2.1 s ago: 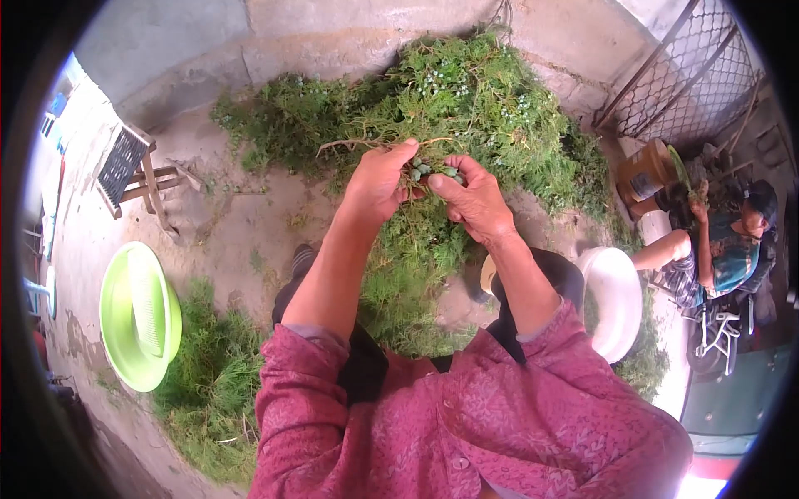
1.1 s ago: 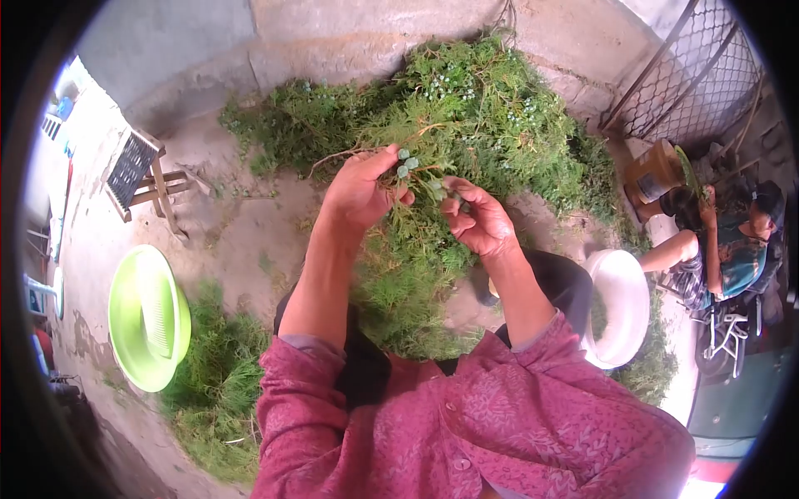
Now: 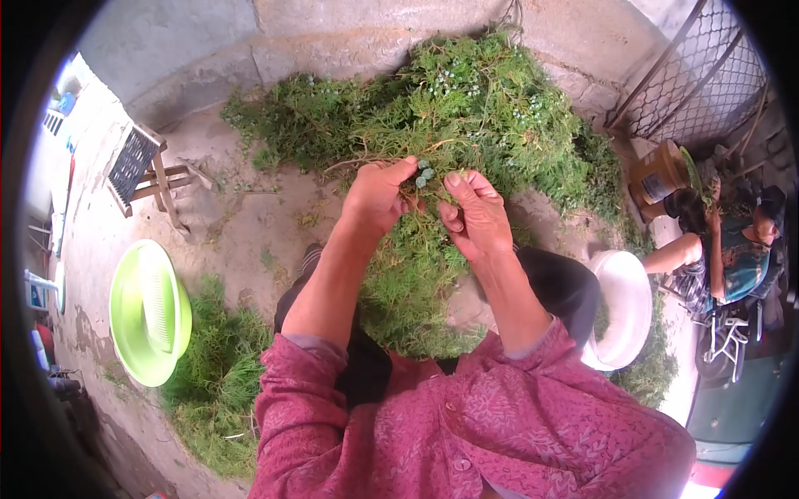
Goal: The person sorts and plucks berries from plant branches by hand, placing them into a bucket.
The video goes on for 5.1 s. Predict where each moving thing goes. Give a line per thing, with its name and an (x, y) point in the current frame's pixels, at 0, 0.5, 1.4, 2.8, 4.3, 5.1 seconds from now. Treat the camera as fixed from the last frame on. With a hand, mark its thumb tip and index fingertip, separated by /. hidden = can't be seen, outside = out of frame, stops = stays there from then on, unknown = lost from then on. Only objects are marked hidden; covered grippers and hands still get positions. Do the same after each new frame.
leafy cypress sprig with berries: hidden hidden hidden hidden (436, 169) (465, 145)
left hand: (407, 154)/(417, 163) (408, 151)/(416, 163) (420, 165)/(430, 177) (399, 270)/(399, 268) (446, 168)/(426, 167) (474, 151)/(472, 141)
right hand: (455, 174)/(460, 186) (457, 172)/(453, 173) (439, 178)/(439, 174) (467, 245)/(462, 233) (458, 214)/(451, 206) (533, 153)/(529, 150)

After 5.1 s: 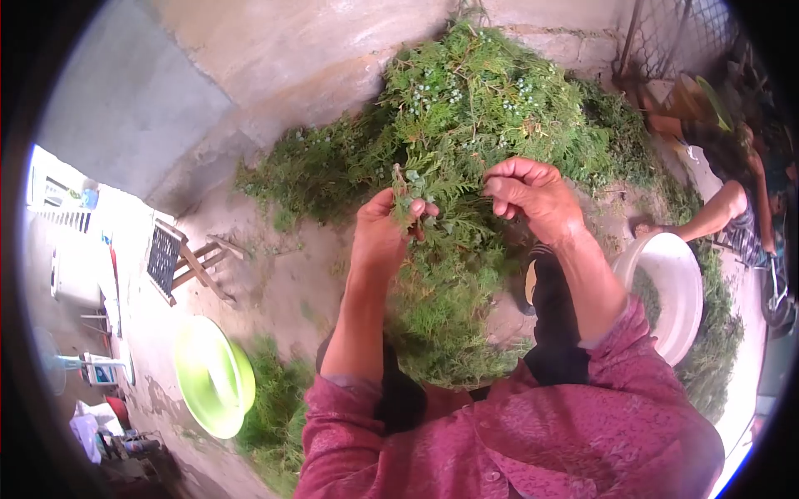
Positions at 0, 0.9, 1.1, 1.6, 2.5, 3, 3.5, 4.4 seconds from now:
leafy cypress sprig with berries: (412, 200) (448, 203) (441, 208) (428, 214) (419, 223) (435, 231) (432, 230) (430, 227)
left hand: (423, 204)/(420, 191) (445, 212)/(446, 210) (436, 206)/(440, 214) (424, 208)/(429, 221) (414, 213)/(421, 220) (431, 223)/(437, 235) (429, 225)/(435, 237) (422, 217)/(427, 232)
right hand: (491, 185)/(487, 181) (470, 213)/(472, 207) (462, 221)/(467, 214) (476, 187)/(470, 194) (457, 232)/(451, 224) (449, 242)/(449, 233) (445, 245)/(445, 239) (428, 246)/(442, 226)

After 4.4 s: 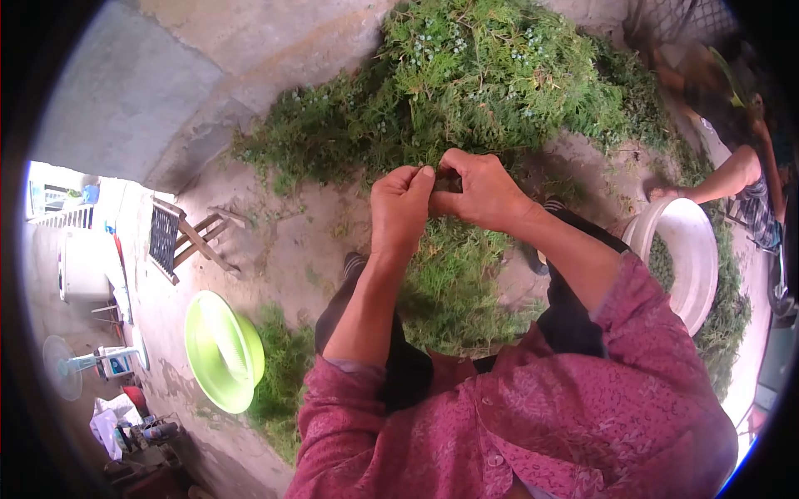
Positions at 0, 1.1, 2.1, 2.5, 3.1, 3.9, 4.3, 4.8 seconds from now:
leafy cypress sprig with berries: (436, 178) (412, 173) (423, 172) (380, 170) (400, 173) (387, 165) (395, 169) (387, 170)
handful of green berries: hidden (484, 171) (467, 191) hidden hidden hidden hidden hidden
left hand: (427, 167)/(433, 184) (394, 158)/(402, 168) (422, 175)/(426, 181) (374, 159)/(379, 160) (398, 155)/(401, 161) (397, 162)/(397, 164) (406, 163)/(406, 166) (402, 166)/(406, 169)
right hand: (434, 199)/(449, 177) (476, 150)/(470, 157) (460, 175)/(457, 178) (472, 182)/(470, 181) (441, 209)/(451, 194) (450, 175)/(449, 178) (445, 189)/(457, 189) (432, 182)/(441, 192)

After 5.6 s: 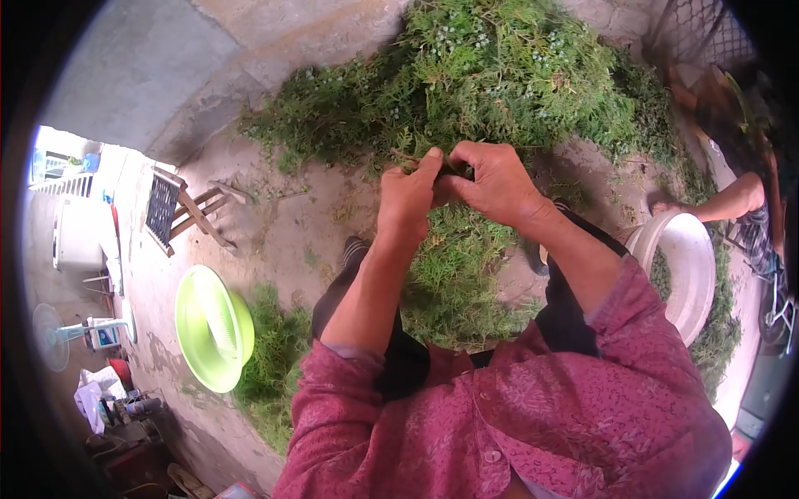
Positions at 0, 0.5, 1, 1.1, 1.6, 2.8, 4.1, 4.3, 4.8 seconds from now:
leafy cypress sprig with berries: (422, 157) (403, 152) (432, 151) (433, 155) (436, 164) (435, 169) (380, 169) (390, 160) (472, 142)
handful of green berries: (463, 172) (491, 183) (486, 175) (482, 178) (476, 184) (470, 193) hidden hidden hidden
left hand: (433, 151)/(438, 161) (415, 145)/(430, 157) (458, 161)/(459, 155) (462, 167)/(463, 161) (444, 175)/(439, 169) (454, 184)/(452, 177) (386, 138)/(376, 157) (392, 137)/(382, 156) (481, 169)/(480, 155)
right hand: (445, 184)/(460, 170) (470, 166)/(460, 174) (492, 111)/(465, 157) (488, 115)/(464, 162) (465, 147)/(457, 175) (454, 167)/(453, 174) (514, 182)/(509, 166) (442, 174)/(438, 165) (495, 126)/(498, 132)

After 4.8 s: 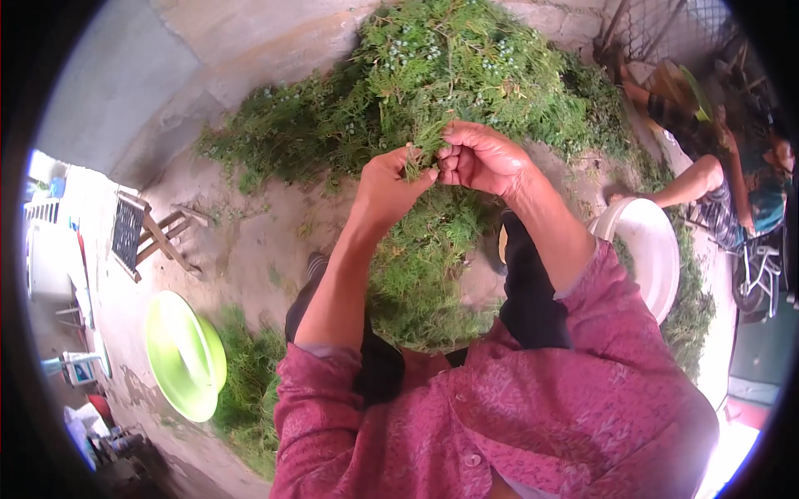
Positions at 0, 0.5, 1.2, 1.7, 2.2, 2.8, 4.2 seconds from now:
leafy cypress sprig with berries: (424, 147) (435, 155) (376, 139) (372, 145) (366, 152) (376, 147) (375, 155)
left hand: (434, 172)/(433, 159) (445, 177)/(437, 180) (379, 136)/(381, 140) (381, 143)/(387, 145) (382, 148)/(384, 151) (392, 158)/(392, 153) (392, 160)/(393, 157)
right hand: (445, 130)/(449, 135) (465, 130)/(475, 137) (473, 137)/(474, 142) (414, 180)/(422, 153) (401, 190)/(411, 160) (404, 182)/(412, 166) (404, 185)/(400, 171)

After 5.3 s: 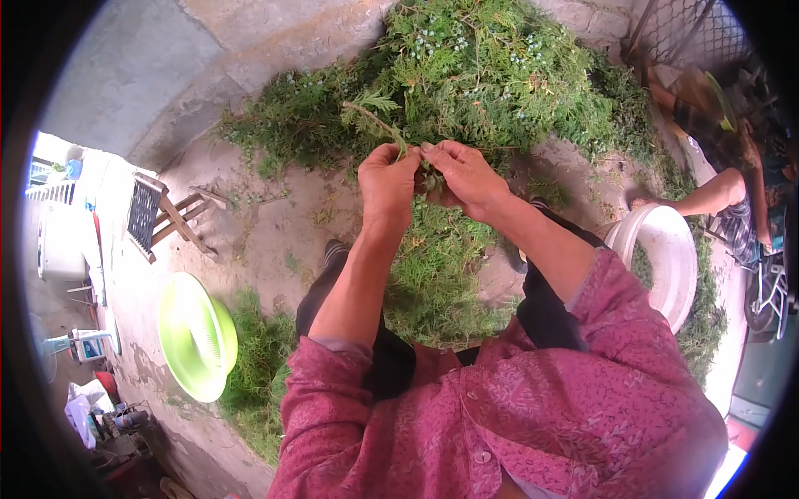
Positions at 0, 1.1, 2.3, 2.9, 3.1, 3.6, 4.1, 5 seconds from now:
leafy cypress sprig with berries: (396, 136) (365, 140) (363, 132) (377, 105) (428, 122) (467, 157) (452, 150) (421, 133)
left hand: (416, 147)/(416, 151) (379, 137)/(373, 140) (393, 138)/(390, 141) (392, 134)/(394, 134) (433, 154)/(431, 151) (461, 177)/(446, 171) (451, 173)/(444, 173) (437, 156)/(436, 158)
right hand: (424, 145)/(424, 162) (441, 162)/(440, 165) (416, 178)/(417, 189) (459, 145)/(443, 152) (460, 146)/(446, 153) (455, 155)/(448, 158) (455, 156)/(447, 162) (452, 157)/(443, 156)

